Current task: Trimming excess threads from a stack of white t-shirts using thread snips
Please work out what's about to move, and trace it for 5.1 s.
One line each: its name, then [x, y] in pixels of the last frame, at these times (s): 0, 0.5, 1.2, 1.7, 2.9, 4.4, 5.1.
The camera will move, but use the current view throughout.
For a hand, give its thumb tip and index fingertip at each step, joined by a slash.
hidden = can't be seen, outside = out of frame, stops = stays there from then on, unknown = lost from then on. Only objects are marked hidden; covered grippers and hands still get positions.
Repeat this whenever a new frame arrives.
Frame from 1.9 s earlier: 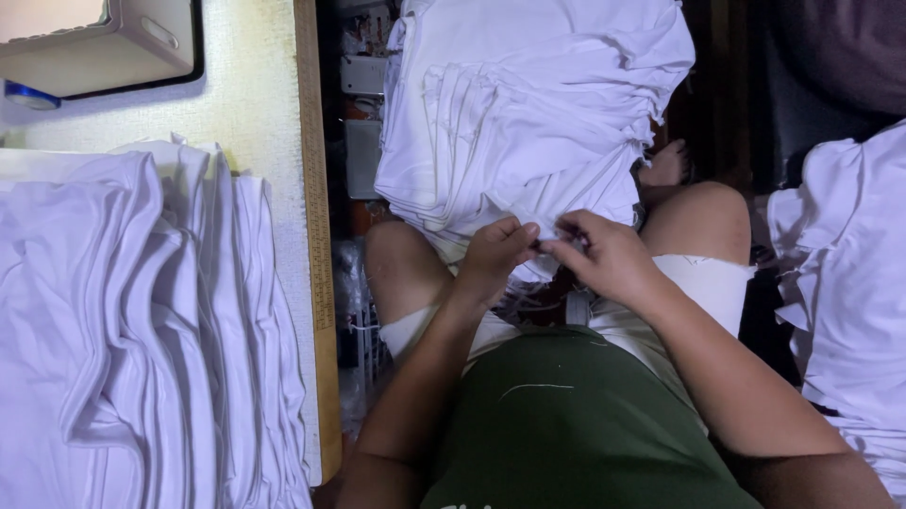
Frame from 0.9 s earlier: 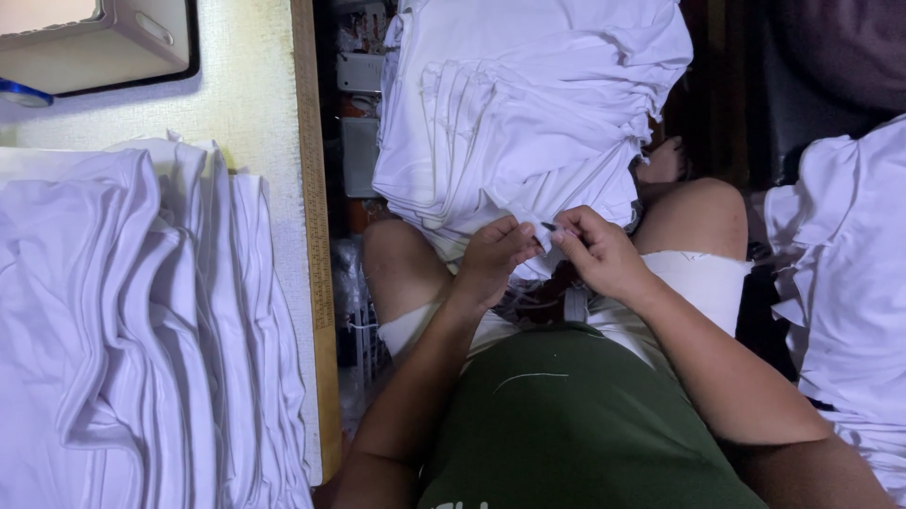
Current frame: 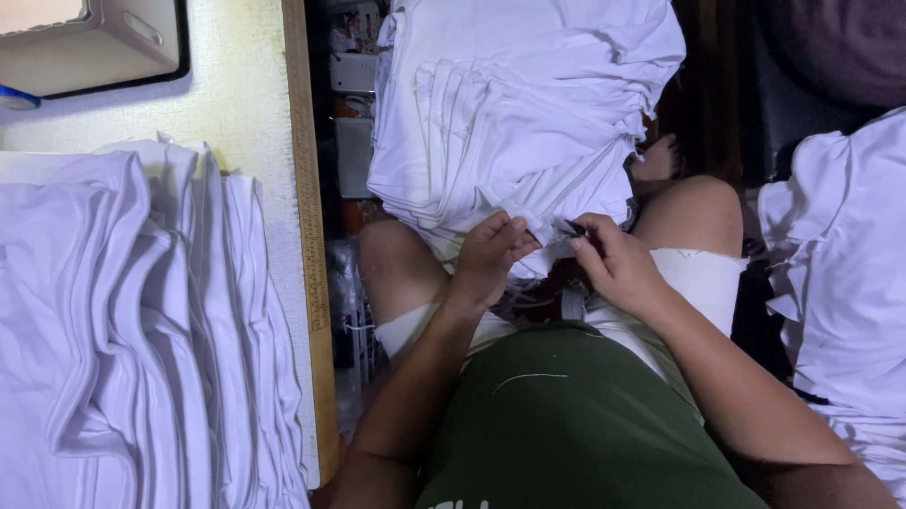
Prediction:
thread snips: [579, 230] [558, 229] [562, 231] [564, 232] [567, 228] [576, 261] [600, 209]
left hand: [521, 214]/[517, 236] [523, 216]/[519, 238] [519, 205]/[514, 222] [516, 206]/[515, 223] [535, 235]/[547, 215] [543, 220]/[548, 228] [536, 255]/[517, 277]
right hand: [576, 240]/[577, 218] [551, 240]/[555, 220] [558, 294]/[555, 283] [560, 247]/[564, 217] [547, 231]/[549, 217] [564, 234]/[559, 251] [575, 210]/[578, 216]

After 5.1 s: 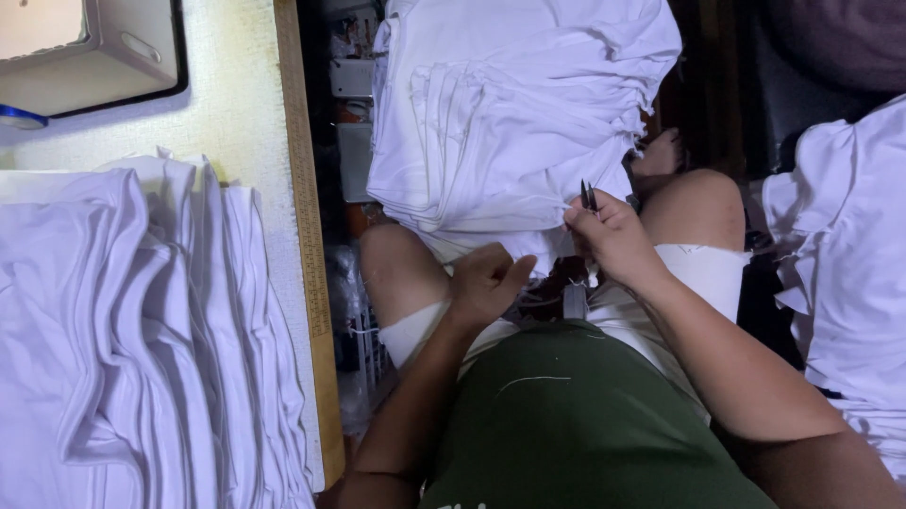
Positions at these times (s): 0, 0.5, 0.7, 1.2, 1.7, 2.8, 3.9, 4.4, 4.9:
thread snips: [589, 209] [552, 221] [578, 221] [580, 205] [571, 233] [569, 207] [556, 235] [555, 220] [551, 226]
white t-shirt: [531, 173] [525, 137] [533, 138] stops
white t-shirt: hidden [538, 210] [546, 206] [543, 213] [552, 203] [545, 197] [550, 193] stops
left hand: [527, 257]/[510, 280] [464, 111]/[460, 128] [486, 169]/[482, 195] [546, 237]/[522, 258] [521, 218]/[530, 236] [517, 212]/[522, 226] [516, 214]/[525, 224] [511, 214]/[521, 215] [512, 214]/[521, 214]
right hand: [565, 211]/[568, 217] [539, 233]/[552, 214] [561, 228]/[565, 220] [552, 210]/[554, 201] [547, 238]/[544, 222] [570, 208]/[563, 200] [543, 245]/[548, 211] [537, 223]/[541, 206] [544, 239]/[550, 213]

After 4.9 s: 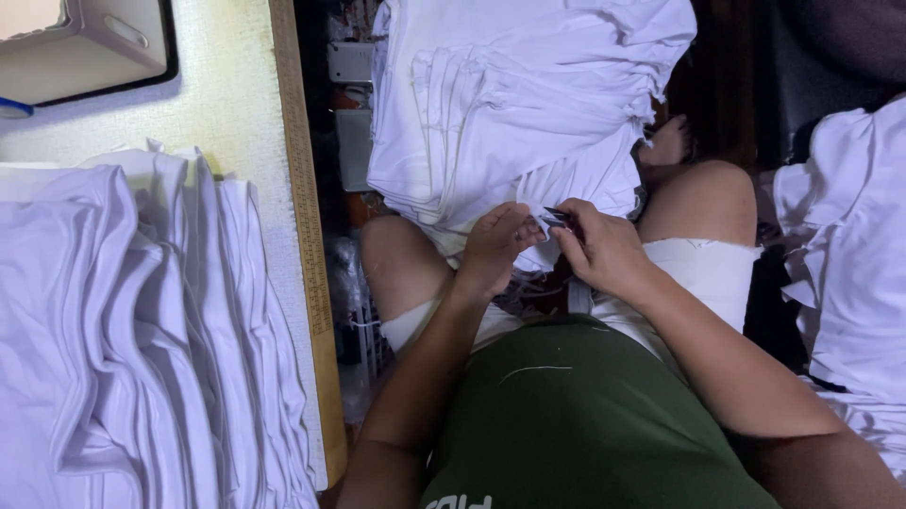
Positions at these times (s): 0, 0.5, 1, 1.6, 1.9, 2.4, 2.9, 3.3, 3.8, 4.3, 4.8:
thread snips: [562, 219] [559, 218] [576, 233] [578, 211] [587, 210] [587, 211] [581, 251] [578, 238] [599, 195] [600, 196] [549, 233]
white t-shirt: [561, 181] [563, 180] [565, 184] [567, 178] [564, 178] [571, 175] [575, 179] [572, 179] [542, 175] [541, 162] [536, 141]
left hand: [521, 206]/[530, 206] [523, 205]/[532, 213] [525, 201]/[529, 213] [554, 211]/[555, 197] [544, 208]/[548, 216] [552, 206]/[554, 211] [549, 203]/[555, 206] [545, 209]/[549, 209] [544, 248]/[552, 283] [551, 200]/[543, 208] [476, 175]/[479, 196]
right hand: [555, 233]/[561, 205] [556, 230]/[558, 206] [565, 245]/[563, 219] [562, 206]/[559, 214] [566, 204]/[564, 213] [568, 207]/[568, 218] [574, 227]/[567, 245] [572, 217]/[568, 233] [576, 196]/[578, 201] [578, 191]/[576, 196] [542, 246]/[541, 242]

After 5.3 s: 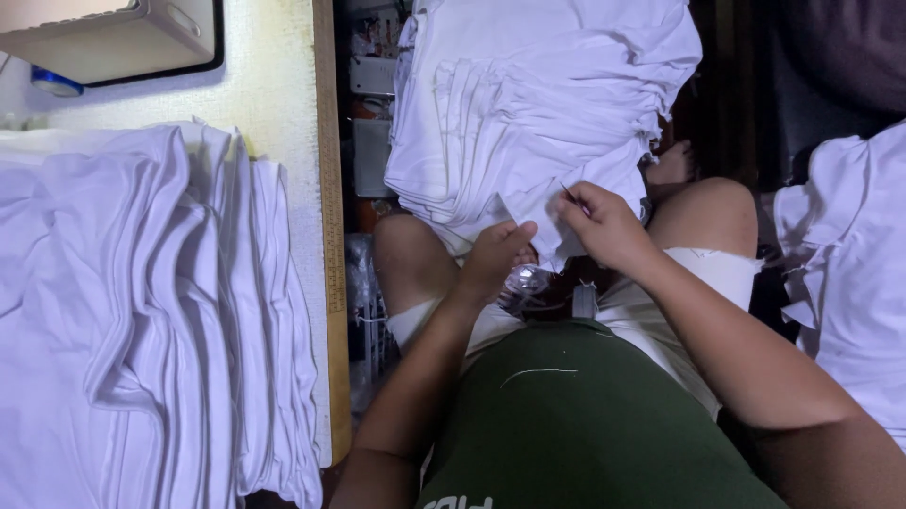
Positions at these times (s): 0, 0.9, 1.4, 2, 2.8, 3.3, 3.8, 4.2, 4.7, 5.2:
thread snips: [578, 202] [580, 250] [591, 248] [567, 239] [559, 249] [585, 240] [568, 239] [578, 241] [567, 238] [557, 240]
white t-shirt: [552, 202] [567, 202] [567, 204] [565, 198] [565, 196] stops
left hand: [534, 221]/[537, 237] [536, 223]/[531, 243] [527, 214]/[530, 228] [527, 212]/[527, 228] [526, 213]/[528, 227] [517, 201]/[517, 215] [522, 204]/[520, 220] [520, 207]/[520, 221] [523, 208]/[524, 219] [528, 209]/[525, 223]
right hand: [560, 205]/[559, 209] [570, 258]/[564, 235] [588, 260]/[589, 239] [566, 249]/[567, 238] [565, 258]/[556, 242] [575, 252]/[582, 224] [563, 249]/[564, 227] [574, 252]/[578, 228] [565, 249]/[566, 228] [560, 250]/[552, 225]

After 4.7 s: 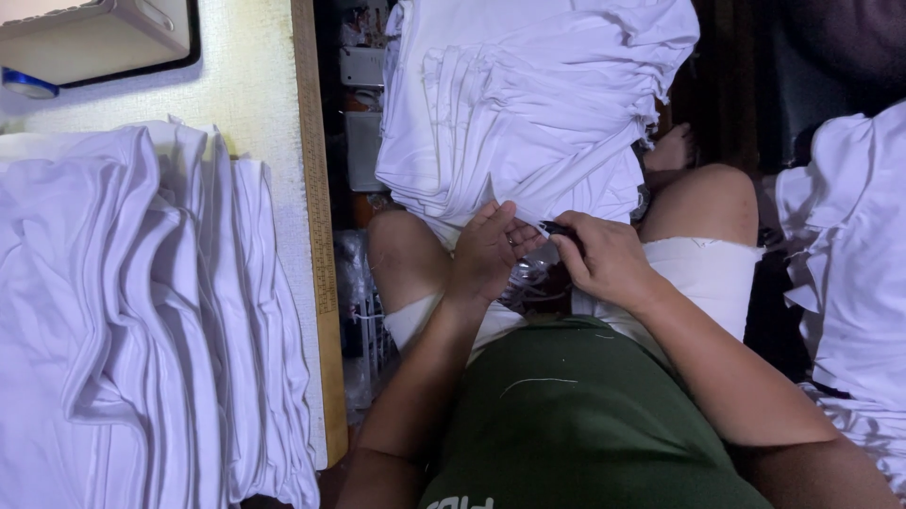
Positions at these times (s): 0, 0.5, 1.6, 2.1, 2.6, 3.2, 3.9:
thread snips: [559, 229] [549, 232] [584, 217] [593, 223] [586, 262] stops
left hand: [512, 200]/[514, 211] [518, 200]/[515, 215] [572, 245]/[539, 214] [544, 215]/[550, 223] [547, 212]/[555, 218] [549, 215]/[551, 226] [549, 217]/[552, 227]
right hand: [557, 240]/[558, 219] [552, 242]/[543, 216] [557, 211]/[558, 212] [572, 216]/[574, 221] [576, 237]/[569, 257] [572, 233]/[566, 244] [568, 237]/[566, 250]

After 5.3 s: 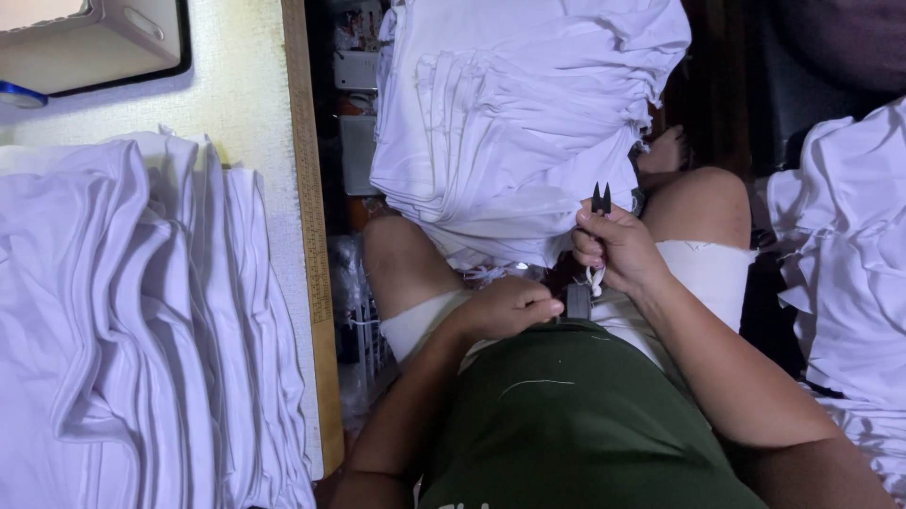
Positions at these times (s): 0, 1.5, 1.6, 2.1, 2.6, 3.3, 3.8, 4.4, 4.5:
thread snips: [600, 219] [589, 237] [601, 220] [607, 210] [526, 246] [559, 183] [563, 254] [567, 247] [563, 246]
white t-shirt: [535, 195] [548, 189] [547, 190] [542, 183] [528, 146] stops
left hand: [559, 301]/[541, 319] [542, 225]/[551, 231] [544, 230]/[552, 238] [570, 245]/[556, 251] [480, 140]/[464, 113] [531, 241]/[528, 256] [522, 224]/[515, 239] [506, 216]/[510, 227] [507, 215]/[509, 226]
right hand: [578, 213]/[580, 217] [585, 221]/[580, 245] [571, 220]/[577, 214] [583, 201]/[582, 212] [523, 257]/[528, 239] [534, 192]/[533, 204] [554, 261]/[554, 255] [562, 264]/[568, 235] [559, 262]/[564, 235]

